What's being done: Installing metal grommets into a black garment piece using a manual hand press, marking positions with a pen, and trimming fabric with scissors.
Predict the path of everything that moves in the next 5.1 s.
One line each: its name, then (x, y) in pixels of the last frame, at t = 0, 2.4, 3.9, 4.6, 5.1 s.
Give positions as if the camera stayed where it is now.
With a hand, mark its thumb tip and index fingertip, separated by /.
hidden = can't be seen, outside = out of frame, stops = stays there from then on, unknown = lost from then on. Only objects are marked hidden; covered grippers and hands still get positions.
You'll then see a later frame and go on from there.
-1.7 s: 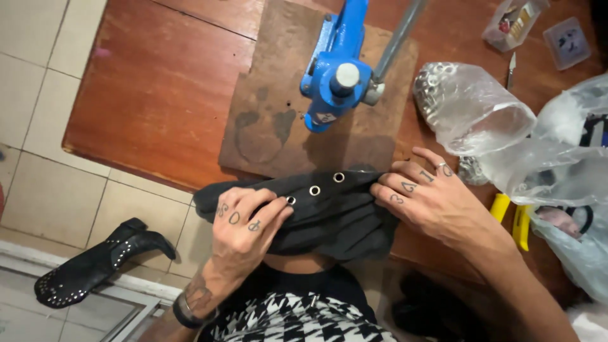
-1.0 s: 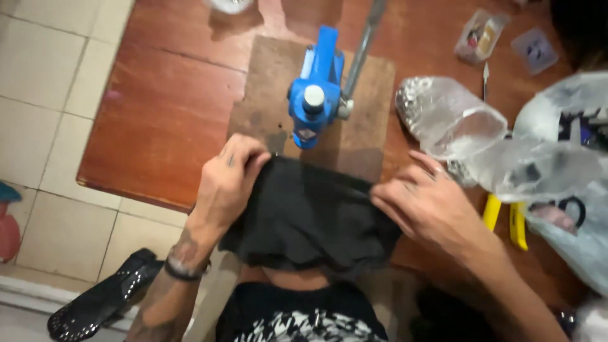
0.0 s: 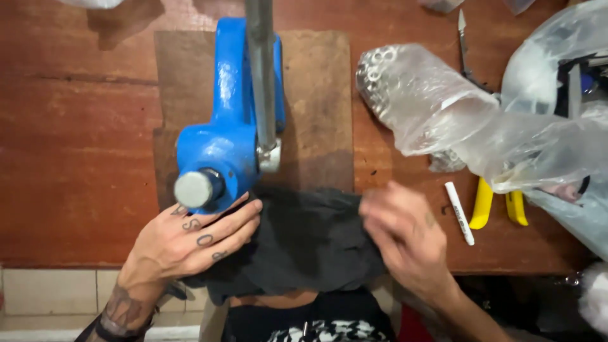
black garment piece with grommets: (295, 242) (289, 258) (278, 248) (280, 246) (280, 244)
white marker pen: (460, 214) (469, 340) (319, 251) (364, 251) (360, 246)
left hand: (230, 235)/(254, 219) (241, 254)/(258, 231) (235, 252)/(252, 227) (235, 249)/(252, 225) (237, 247)/(252, 223)
right hand: (357, 230)/(357, 224) (427, 313)/(449, 312) (316, 242)/(320, 241) (361, 246)/(371, 240) (354, 237)/(364, 235)

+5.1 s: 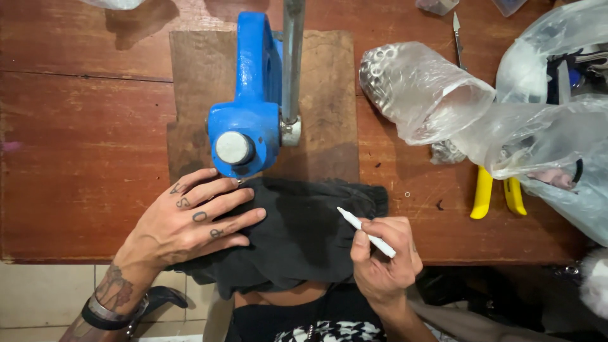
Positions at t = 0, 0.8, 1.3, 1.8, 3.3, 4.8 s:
white marker pen: (367, 233) (394, 231) (417, 240) (387, 233) (365, 243) (432, 235)
right hand: (361, 226)/(370, 223) (390, 225)/(401, 221) (403, 233)/(414, 228) (383, 227)/(393, 223) (362, 236)/(372, 233) (419, 276)/(418, 236)

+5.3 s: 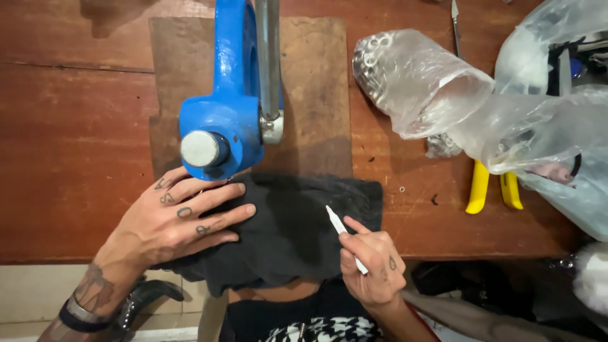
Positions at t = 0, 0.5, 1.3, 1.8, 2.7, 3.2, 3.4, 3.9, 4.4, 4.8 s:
black garment piece with grommets: (283, 232) (284, 230) (274, 241) (264, 241) (262, 233) (260, 239) (255, 241) (253, 241) stops
white marker pen: (347, 239) (349, 232) (457, 276) (296, 253) (284, 237) (262, 239) (288, 261) (264, 237) (259, 228) (257, 228)
left hand: (233, 233)/(251, 209) (234, 232)/(252, 207) (228, 238)/(245, 215) (226, 242)/(244, 217) (228, 240)/(247, 214) (227, 242)/(245, 215) (223, 244)/(240, 217) (228, 243)/(225, 215) stops
right hand: (344, 243)/(349, 232) (344, 233)/(352, 224) (428, 276)/(434, 256) (304, 248)/(303, 249) (286, 241)/(282, 236) (262, 262)/(247, 241) (289, 282)/(281, 265) (268, 245)/(269, 235) (261, 234)/(260, 225) (258, 233)/(256, 224)

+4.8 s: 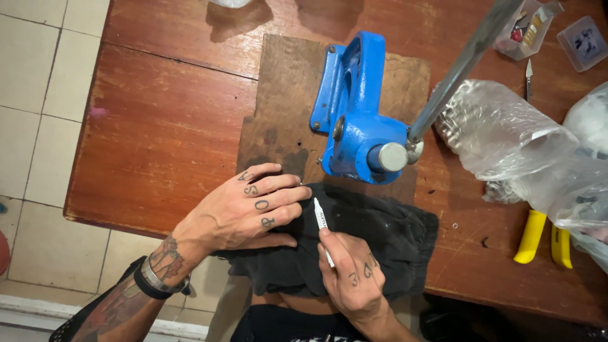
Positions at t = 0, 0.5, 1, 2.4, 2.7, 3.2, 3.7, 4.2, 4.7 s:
black garment piece with grommets: (315, 240) (317, 240) (325, 238) (328, 238) (329, 238) (328, 238) (329, 237) stops
white marker pen: (324, 233) (318, 226) (335, 256) (351, 243) (380, 243) (357, 238) (364, 243) (392, 259) (380, 247)
right hand: (322, 238)/(328, 228) (316, 239)/(321, 222) (327, 264)/(335, 261) (351, 237)/(361, 243) (379, 247)/(393, 240) (354, 237)/(365, 231) (360, 242)/(371, 238) (387, 262)/(402, 253) (376, 240)/(383, 238)

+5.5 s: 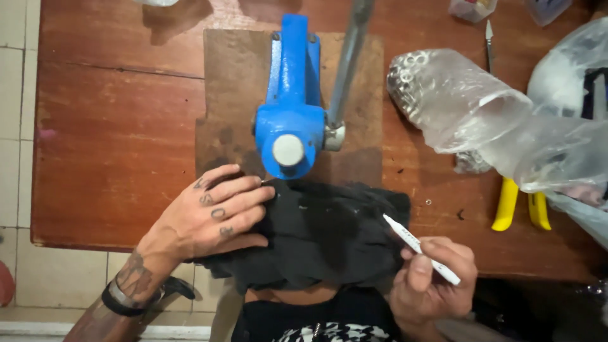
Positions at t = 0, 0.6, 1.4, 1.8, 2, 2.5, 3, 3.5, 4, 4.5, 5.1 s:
black garment piece with grommets: (304, 235) (314, 246) (298, 243) (299, 241) (298, 240) (303, 240) (324, 240) (324, 240) (322, 240) (320, 243) (301, 257)
white marker pen: (421, 249) (393, 235) (355, 236) (355, 236) (376, 234) (401, 219) (423, 204) (415, 222) (407, 218) (390, 232) (536, 273)
left hand: (266, 238)/(262, 212) (300, 259)/(306, 247) (271, 204)/(270, 193) (272, 204)/(272, 192) (271, 202)/(272, 191) (272, 199)/(272, 188) (328, 215)/(364, 199) (327, 209)/(360, 193) (326, 207)/(357, 195) (321, 208)/(355, 198) (314, 231)/(349, 215)
right hand: (428, 259)/(439, 250) (399, 241)/(400, 233) (357, 237)/(359, 229) (356, 236)/(359, 230) (371, 235)/(373, 230) (405, 224)/(410, 217) (430, 212)/(433, 204) (419, 225)/(421, 218) (407, 219)/(410, 212) (388, 229)/(391, 226) (556, 284)/(539, 280)

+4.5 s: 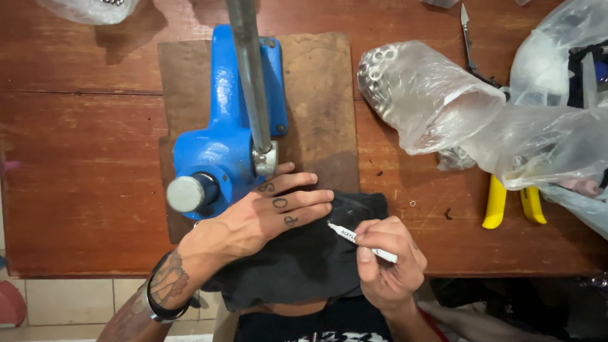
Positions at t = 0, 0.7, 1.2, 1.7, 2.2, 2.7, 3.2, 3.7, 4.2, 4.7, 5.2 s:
black garment piece with grommets: (299, 255) (278, 272) (278, 272) (278, 272) (278, 272) (278, 272) (278, 272) (278, 272) (246, 283) (271, 280) (264, 296)
white marker pen: (363, 243) (523, 276) (458, 306) (388, 338) outside (445, 259) (450, 257) stops
white pen cap: hidden hidden hidden outside outside (432, 244) (438, 236) stops
black-handled scissors: (593, 175) (593, 175) (593, 175) (593, 175) (593, 175) (593, 175) (596, 155) outside outside (446, 297) (442, 338)
left hand: (292, 221)/(327, 208) (281, 248)/(317, 229) unknown
right hand: (362, 239)/(364, 237) (547, 290)/(529, 285) unknown

